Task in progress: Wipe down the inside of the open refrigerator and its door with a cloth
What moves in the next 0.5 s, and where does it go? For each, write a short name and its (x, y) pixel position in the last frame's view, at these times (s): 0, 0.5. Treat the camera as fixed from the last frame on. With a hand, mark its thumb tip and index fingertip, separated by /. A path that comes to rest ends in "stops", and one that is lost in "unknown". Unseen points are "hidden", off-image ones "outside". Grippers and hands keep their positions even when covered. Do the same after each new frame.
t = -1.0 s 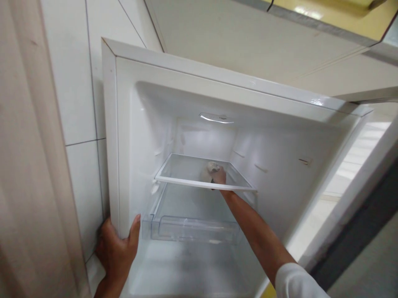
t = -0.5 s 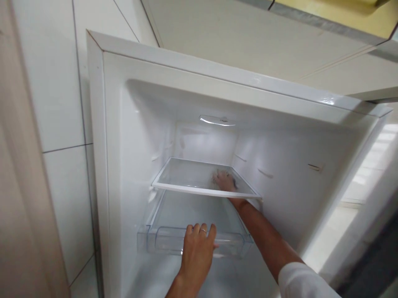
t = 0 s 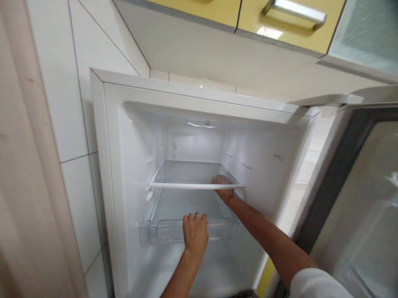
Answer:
beige cloth with brown pattern: (220, 182) (231, 197)
right hand: (217, 183)/(215, 181) (221, 195)/(219, 192)

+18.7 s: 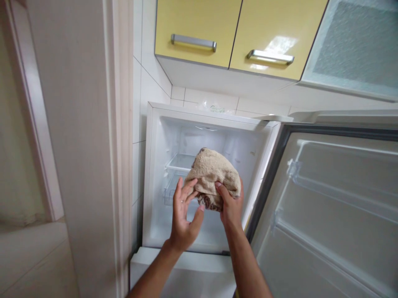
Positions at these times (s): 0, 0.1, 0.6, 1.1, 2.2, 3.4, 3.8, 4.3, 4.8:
beige cloth with brown pattern: (213, 177) (215, 177) (187, 186) (178, 198) hidden (182, 131) (184, 138) (204, 137) (221, 136)
left hand: (201, 205)/(182, 180) (193, 200)/(182, 184) (190, 198)/(192, 184) unknown

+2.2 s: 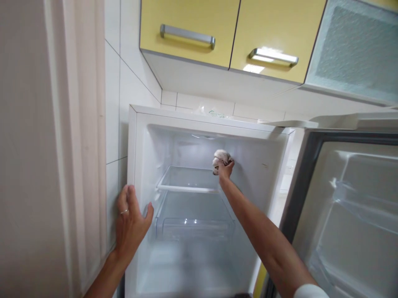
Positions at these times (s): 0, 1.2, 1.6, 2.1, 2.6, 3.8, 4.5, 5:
beige cloth with brown pattern: hidden (175, 141) (180, 151) (204, 148) (222, 146) (302, 293) outside outside
left hand: (151, 203)/(131, 184) (146, 200)/(127, 190) (147, 200)/(127, 190) (146, 201)/(123, 190) (146, 201)/(123, 190) (148, 200)/(131, 187) (148, 227)/(142, 209) outside

